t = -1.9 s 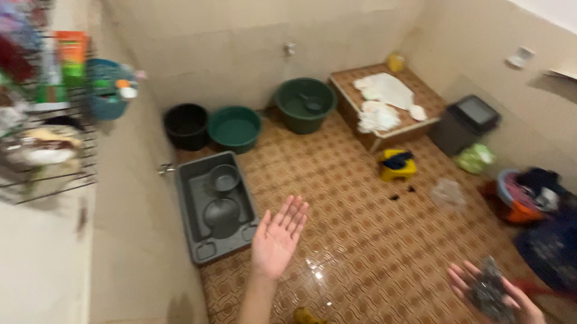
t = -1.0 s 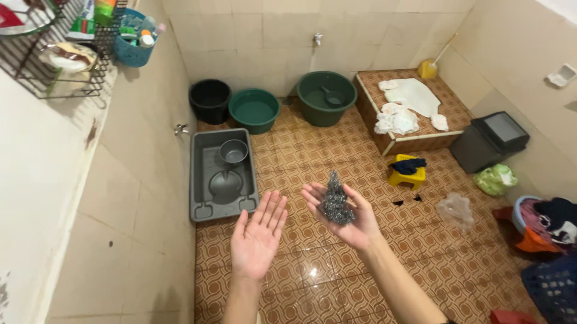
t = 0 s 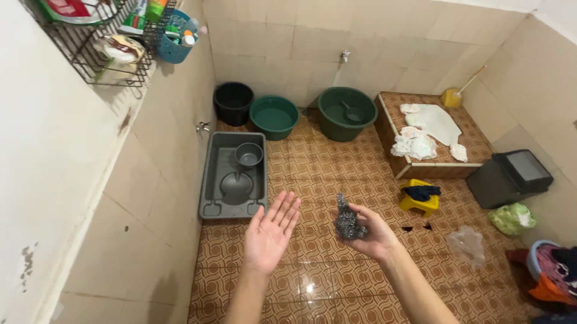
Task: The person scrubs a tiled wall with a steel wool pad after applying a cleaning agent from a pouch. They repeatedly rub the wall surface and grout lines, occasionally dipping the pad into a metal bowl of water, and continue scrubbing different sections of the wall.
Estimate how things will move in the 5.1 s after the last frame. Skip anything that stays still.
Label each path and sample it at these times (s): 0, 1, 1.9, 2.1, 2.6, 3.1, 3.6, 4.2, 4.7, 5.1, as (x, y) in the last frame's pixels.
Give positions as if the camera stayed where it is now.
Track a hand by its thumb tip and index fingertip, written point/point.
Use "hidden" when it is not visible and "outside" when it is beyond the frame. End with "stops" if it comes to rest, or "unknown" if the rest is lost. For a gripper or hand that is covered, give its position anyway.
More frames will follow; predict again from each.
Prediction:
steel wool pad: (348, 222) (218, 163) (139, 133) (143, 124) (136, 144) (130, 235) (150, 277) (143, 293) (142, 303) (140, 260)
green Super Sol cleaner pouch: (77, 5) (77, 5) (77, 5) outside outside outside (133, 136) (144, 205) (135, 216) (129, 230)
left hand: (262, 206)/(285, 193) (202, 161)/(222, 156) (136, 131)/(144, 132) (141, 121)/(146, 123) (136, 141)/(137, 143) (118, 241)/(127, 229) (136, 287)/(142, 272) (133, 302)/(122, 310) (133, 295)/(137, 306) (139, 247)/(132, 252)
right hand: (351, 204)/(339, 213) (211, 152)/(223, 151) outside outside outside outside (131, 104)/(133, 101) (128, 184)/(116, 180) (112, 198)/(101, 194) (103, 215)/(90, 210)

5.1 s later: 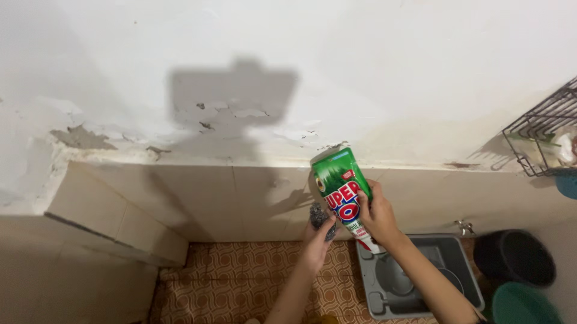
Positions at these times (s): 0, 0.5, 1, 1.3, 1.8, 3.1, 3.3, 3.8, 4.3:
steel wool pad: (321, 220) (304, 209) (289, 203) (292, 205) (308, 182) (315, 208) (296, 206) (236, 209) (229, 224)
green Super Sol cleaner pouch: (344, 195) (350, 185) (358, 179) (358, 176) (356, 178) (331, 215) (327, 220) (286, 240) (268, 232)
left hand: (332, 219)/(327, 209) (294, 198)/(309, 200) (276, 199)/(298, 200) (280, 201)/(300, 201) (326, 186)/(309, 168) (320, 219)/(318, 206) (315, 208)/(307, 203) (255, 206)/(247, 199) (246, 218)/(249, 215)
right hand: (361, 192)/(364, 181) (359, 184)/(364, 170) (365, 177)/(367, 162) (365, 173)/(366, 158) (362, 179)/(353, 163) (357, 207)/(350, 199) (349, 193)/(328, 190) (304, 210)/(288, 220) (287, 208)/(270, 217)

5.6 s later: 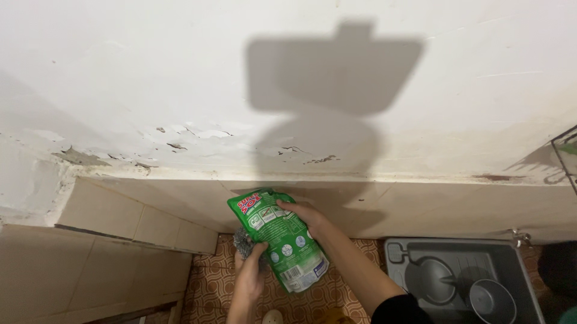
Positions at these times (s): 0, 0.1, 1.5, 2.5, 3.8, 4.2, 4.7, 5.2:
steel wool pad: (243, 243) (243, 242) (125, 253) (66, 266) (164, 261) (217, 253) (273, 247) (310, 247)
green Super Sol cleaner pouch: (279, 238) (277, 238) (166, 239) (114, 244) (193, 241) (246, 238) (304, 235) (339, 237)
left hand: (265, 243)/(262, 236) (262, 243)/(259, 235) (147, 244)/(146, 236) (90, 254)/(90, 247) (181, 252)/(176, 241) (235, 247)/(225, 244) (291, 243)/(283, 235) (331, 244)/(317, 234)
right hand: (279, 203)/(274, 207) (277, 203)/(272, 209) (166, 203)/(164, 214) (112, 209)/(116, 224) (188, 209)/(192, 216) (247, 206)/(250, 214) (307, 203)/(303, 212) (343, 206)/(336, 213)

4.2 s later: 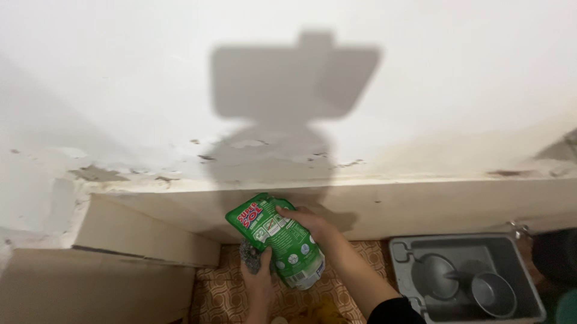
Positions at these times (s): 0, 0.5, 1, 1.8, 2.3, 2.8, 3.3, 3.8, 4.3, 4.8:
steel wool pad: (250, 257) (307, 246) (343, 244) (402, 247) (372, 255) outside outside outside outside outside
green Super Sol cleaner pouch: (278, 239) (346, 234) (392, 234) (455, 233) (455, 261) outside outside outside hidden hidden
left hand: (268, 249)/(255, 247) (325, 241)/(314, 235) (363, 240)/(347, 232) (424, 239)/(408, 229) (397, 249)/(382, 243) outside outside outside unknown
right hand: (279, 208)/(278, 217) (337, 202)/(331, 211) (371, 203)/(362, 211) (429, 204)/(417, 207) (445, 242)/(432, 237) outside outside outside outside unknown

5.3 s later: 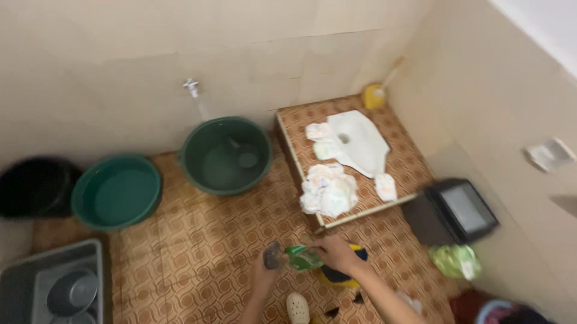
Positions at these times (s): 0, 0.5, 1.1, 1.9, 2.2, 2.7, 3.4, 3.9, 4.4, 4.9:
steel wool pad: (272, 256) (243, 273) (213, 286) outside outside outside hidden outside outside outside
green Super Sol cleaner pouch: (303, 257) (279, 235) (255, 244) (259, 277) hidden hidden hidden hidden hidden hidden
left hand: (286, 255)/(278, 249) (229, 267)/(239, 265) (209, 283)/(209, 284) outside outside outside outside outside outside outside
right hand: (315, 250)/(308, 247) (283, 231)/(285, 235) (260, 239)/(260, 237) outside outside outside unknown

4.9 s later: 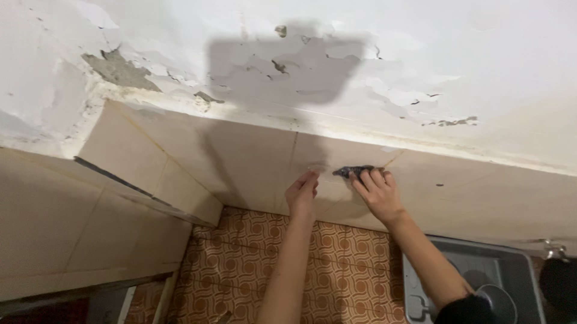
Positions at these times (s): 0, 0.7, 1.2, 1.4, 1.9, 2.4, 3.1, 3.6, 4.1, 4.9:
steel wool pad: (355, 171) (350, 163) (299, 164) (250, 145) (244, 145) (261, 158) (237, 155) (215, 151) (215, 152) (227, 143)
small clear plastic piece: (316, 168) (237, 211) (212, 222) (211, 228) (123, 260) stops
left hand: (316, 174)/(315, 173) (235, 205)/(230, 204) (219, 215)/(218, 212) (220, 225)/(218, 222) (143, 155)/(134, 150) (134, 134)/(126, 130) (136, 133)/(124, 132) (136, 116)/(141, 122) stops
right hand: (363, 183)/(353, 172) (350, 168)/(350, 162) (297, 171)/(297, 163) (257, 152)/(247, 148) (244, 156)/(237, 149) (269, 165)/(258, 160) (240, 161)/(234, 156) (235, 160)/(215, 152) (229, 166)/(214, 157) (238, 154)/(224, 147)

